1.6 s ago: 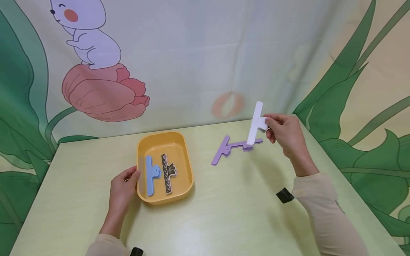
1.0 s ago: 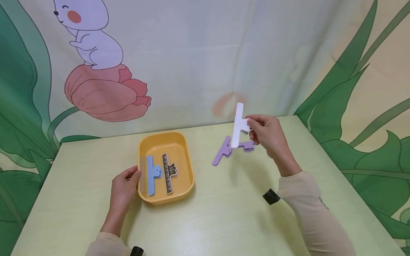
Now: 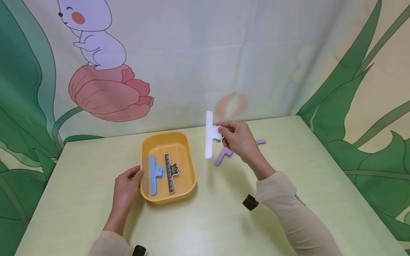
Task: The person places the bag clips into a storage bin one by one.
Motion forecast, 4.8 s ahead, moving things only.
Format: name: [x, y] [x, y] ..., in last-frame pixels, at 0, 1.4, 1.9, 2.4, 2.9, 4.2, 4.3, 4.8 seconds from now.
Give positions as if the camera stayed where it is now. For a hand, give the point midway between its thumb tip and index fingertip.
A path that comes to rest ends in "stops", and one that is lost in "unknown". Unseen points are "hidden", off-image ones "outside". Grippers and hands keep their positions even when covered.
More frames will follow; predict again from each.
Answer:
white bag clip: [210, 134] [178, 149] [173, 154] [169, 162] [163, 178] stops
right hand: [211, 128] [181, 140] [176, 145] [173, 151] [183, 147] [222, 140] [225, 141] [234, 145]

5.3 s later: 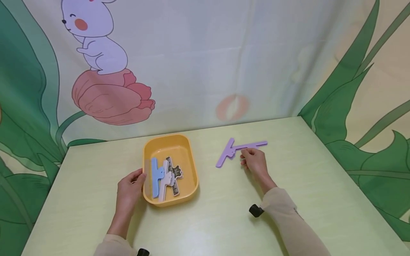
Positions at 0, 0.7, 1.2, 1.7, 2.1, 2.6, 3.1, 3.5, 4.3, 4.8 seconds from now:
purple bag clip: [227, 152] [227, 152] [226, 152] [226, 151] [226, 150] [229, 147] [232, 141] [230, 141] [211, 145] [201, 147]
right hand: [233, 149] [226, 150] [225, 150] [224, 148] [224, 148] [228, 144] [231, 138] [229, 136] [211, 140] [202, 141]

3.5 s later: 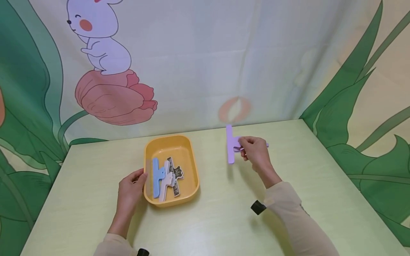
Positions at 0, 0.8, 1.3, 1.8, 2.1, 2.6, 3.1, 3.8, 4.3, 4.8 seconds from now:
purple bag clip: [231, 144] [212, 148] [202, 150] [191, 152] [186, 153] [183, 153] [180, 154] [178, 155] [178, 157] [174, 172]
right hand: [230, 139] [213, 142] [203, 143] [194, 145] [189, 146] [187, 147] [184, 146] [182, 147] [181, 149] [185, 152]

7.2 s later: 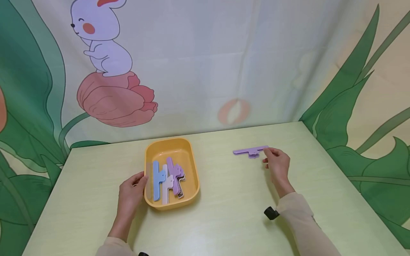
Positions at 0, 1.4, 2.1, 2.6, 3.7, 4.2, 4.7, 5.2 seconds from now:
purple bag clip: [252, 150] [250, 149] [249, 149] [250, 148] [250, 133] [241, 133] [233, 134] [223, 137]
right hand: [254, 146] [245, 149] [245, 150] [247, 148] [248, 132] [240, 131] [232, 132] [223, 134]

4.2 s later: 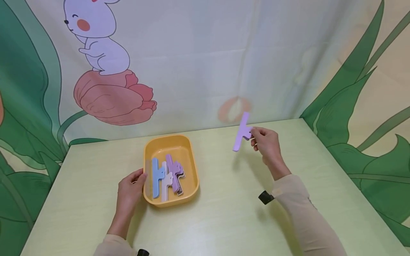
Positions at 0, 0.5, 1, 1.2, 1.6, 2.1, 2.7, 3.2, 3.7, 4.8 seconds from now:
purple bag clip: [242, 132] [234, 133] [224, 136] [219, 136] [210, 138] [198, 144] [178, 152] [170, 158] [168, 168] [154, 180]
right hand: [241, 130] [233, 130] [223, 133] [220, 133] [211, 134] [200, 138] [183, 145] [176, 150] [173, 156] [183, 154]

